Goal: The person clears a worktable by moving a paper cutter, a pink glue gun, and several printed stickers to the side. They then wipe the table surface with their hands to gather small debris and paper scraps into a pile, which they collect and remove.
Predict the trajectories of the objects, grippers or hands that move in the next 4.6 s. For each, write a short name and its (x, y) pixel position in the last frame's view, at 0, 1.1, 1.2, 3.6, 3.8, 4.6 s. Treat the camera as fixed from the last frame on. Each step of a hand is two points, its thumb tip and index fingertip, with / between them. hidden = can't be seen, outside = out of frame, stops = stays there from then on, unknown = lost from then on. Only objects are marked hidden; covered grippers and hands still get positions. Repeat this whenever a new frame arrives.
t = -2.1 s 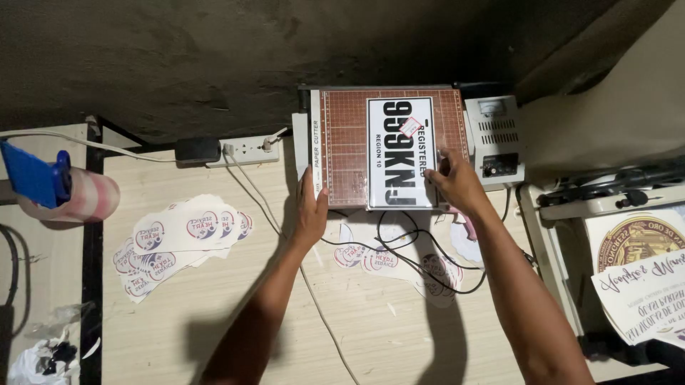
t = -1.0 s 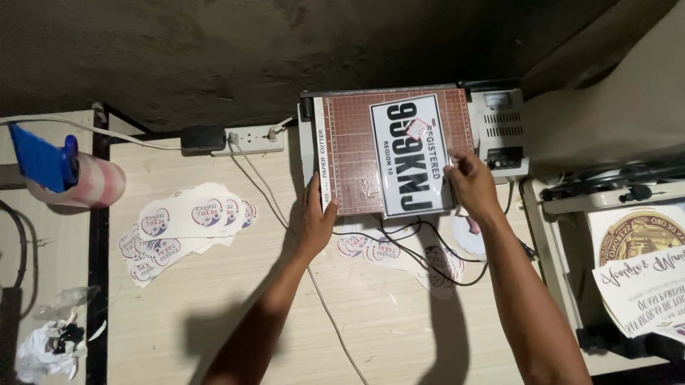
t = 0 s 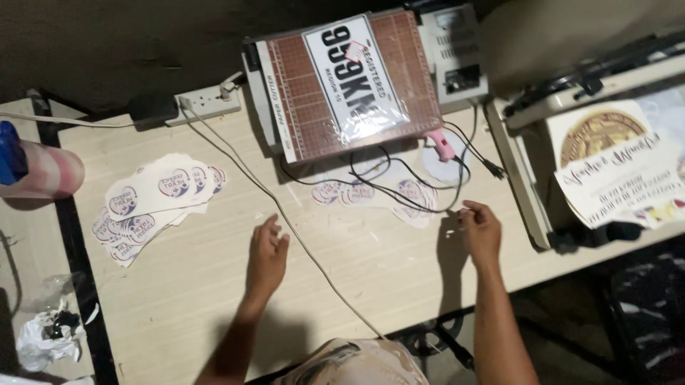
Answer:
pink glue gun: (441, 143) (438, 133) (446, 135) hidden hidden (659, 89)
left hand: (287, 236)/(277, 216) (322, 272)/(319, 251) (321, 268)/(319, 248) (478, 102)/(469, 117) (507, 40)/(516, 75) (570, 129)/(545, 93)
right hand: (466, 209)/(465, 203) (435, 149)/(445, 123) (445, 157)/(452, 128) unknown

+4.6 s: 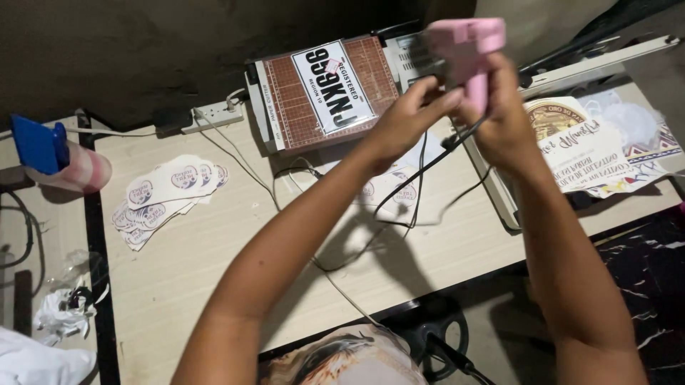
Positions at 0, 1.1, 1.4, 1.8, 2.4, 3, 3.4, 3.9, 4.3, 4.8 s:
pink glue gun: (468, 48) (188, 61) (50, 102) (105, 231) (21, 299) (66, 268) (100, 295) (123, 277) (117, 280) (76, 307)
left hand: (456, 102)/(448, 86) (149, 12)/(189, 47) (73, 116)/(112, 126) (95, 247)/(151, 211) (77, 316)/(81, 284) (109, 278)/(97, 260) (143, 294)/(137, 271) (157, 290)/(158, 267) (153, 285)/(155, 270) (129, 304)/(136, 295)
right hand: (458, 98)/(477, 55) (308, 223)/(312, 166) (308, 171)/(299, 170) (168, 224)/(137, 227) (179, 255)/(180, 250) (189, 217)/(176, 205) (168, 208)/(175, 204) (202, 186)/(205, 189) (201, 215)/(196, 217) (191, 214)/(187, 214)

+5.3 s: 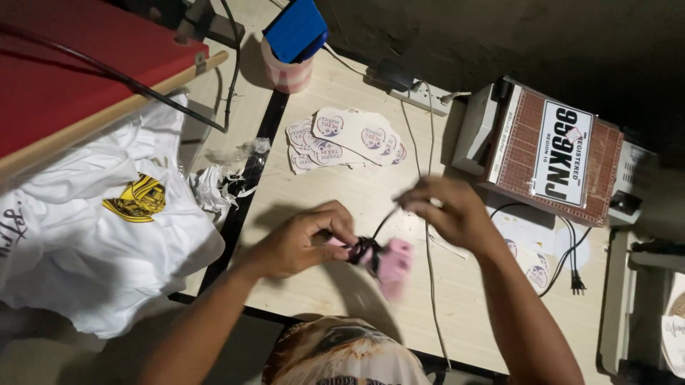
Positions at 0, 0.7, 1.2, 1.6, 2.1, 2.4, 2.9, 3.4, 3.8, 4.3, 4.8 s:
pink glue gun: (383, 260) (341, 125) (273, 96) (248, 58) (244, 58) (237, 55) (252, 69) stops
black power cord with plug: (570, 241) (570, 241) (570, 241) (570, 241) (570, 241) (570, 241) (548, 285) (604, 299) outside (636, 224) (611, 217)
left hand: (348, 260)/(349, 248) (335, 179)/(331, 156) (281, 129)/(281, 122) (257, 87)/(238, 76) (247, 83)/(232, 74) (251, 84)/(227, 73) (281, 125)/(260, 98) (441, 234)/(450, 206) outside outside unknown
right hand: (407, 207)/(401, 205) (340, 165)/(342, 150) (287, 140)/(292, 115) (288, 165)/(288, 143) (328, 246)/(325, 235) (343, 251)/(342, 238) (490, 293)/(510, 283) (632, 335)/(631, 332) outside outside (612, 227)/(617, 220)

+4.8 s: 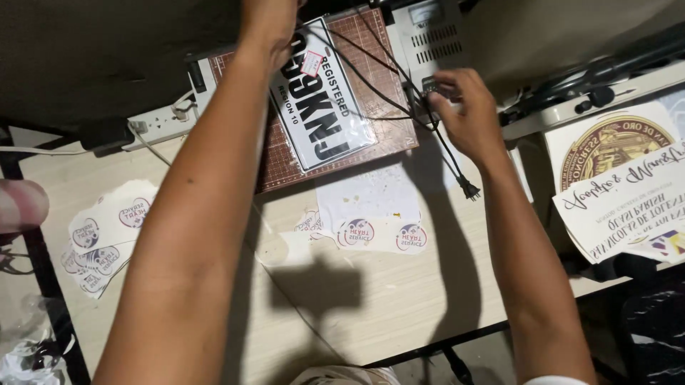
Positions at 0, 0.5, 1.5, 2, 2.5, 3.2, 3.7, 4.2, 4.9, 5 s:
black power cord with plug: (419, 91) (388, 103) (403, 91) stops
white paper sheet with glue spots: (366, 197) (362, 197) (439, 237) (495, 266) (398, 308) (216, 296) (159, 384) outside outside outside
white sticker offcut scrap: (291, 248) (291, 248) (291, 248) (345, 241) (288, 303) hidden hidden hidden (52, 380) (57, 379)
right hand: (432, 99)/(436, 83) (396, 160)/(409, 151) (474, 229)/(466, 221) (537, 271)/(531, 240) (474, 272)/(481, 244) (238, 370)/(223, 344) (187, 349)/(177, 329) (137, 351)/(145, 337) (126, 368)/(121, 338) (140, 366)/(137, 342)

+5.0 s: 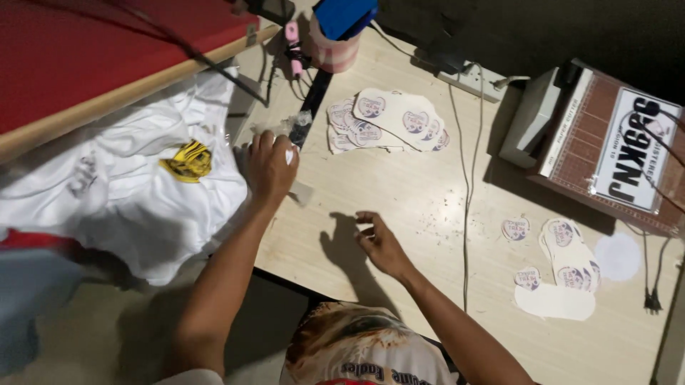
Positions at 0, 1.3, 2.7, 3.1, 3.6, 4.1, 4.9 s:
white paper sheet with glue spots: (289, 156) (317, 130) (308, 128) stops
white sticker offcut scrap: (301, 194) hidden (287, 187) stops
oblong sticker strip, blank side up: (555, 302) (555, 302) (576, 316) (630, 313) hidden hidden hidden
small stack of printed sticker strips: (568, 255) (568, 255) (568, 255) (568, 255) (563, 268) (549, 271) (596, 270)
left hand: (293, 150)/(285, 145) (347, 167)/(341, 139) (484, 290)/(489, 281) (501, 287)/(506, 279) (486, 283)/(490, 275) stops
right hand: (357, 234)/(358, 215) (472, 289)/(478, 290) (589, 321)/(603, 321) (618, 311)/(627, 302) (552, 282)/(583, 261) (542, 282)/(572, 262) (604, 297)/(630, 273)

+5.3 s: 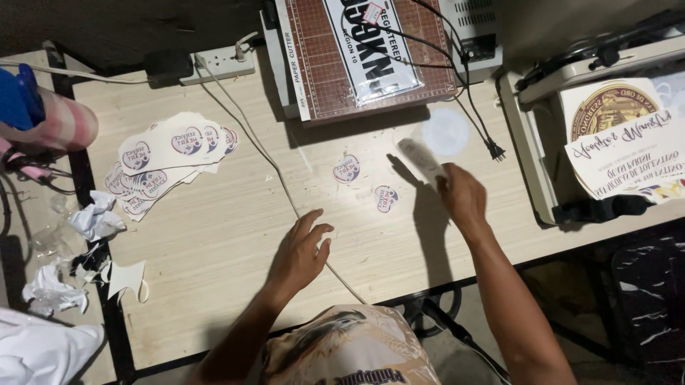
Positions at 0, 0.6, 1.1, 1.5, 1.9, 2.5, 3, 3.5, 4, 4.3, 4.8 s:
small stack of printed sticker strips: (422, 163) (413, 187) (405, 190) (329, 198) (180, 177) (155, 151) stops
round white paper cutout: (445, 132) (445, 132) (445, 132) (445, 132) (445, 132) (445, 132) (445, 132) (442, 125) (439, 132) (447, 160) (617, 134)
left hand: (329, 242)/(329, 229) (369, 218)/(360, 191) (393, 209)/(396, 174) (306, 212)/(303, 210) (163, 190)/(160, 179) (148, 190)/(149, 185) (262, 249)/(271, 240) (293, 256)/(298, 250) (312, 238)/(316, 232) (334, 234)/(338, 229) (329, 236)/(333, 229)
right hand: (442, 181)/(443, 170) (420, 192)/(420, 184) (437, 186)/(395, 176) (362, 204)/(361, 186) (290, 229)/(291, 218) (322, 251)/(324, 246) (327, 253)/(330, 246) (435, 141)/(473, 115) (441, 147)/(466, 116) (467, 160)/(486, 136) (645, 146)/outside

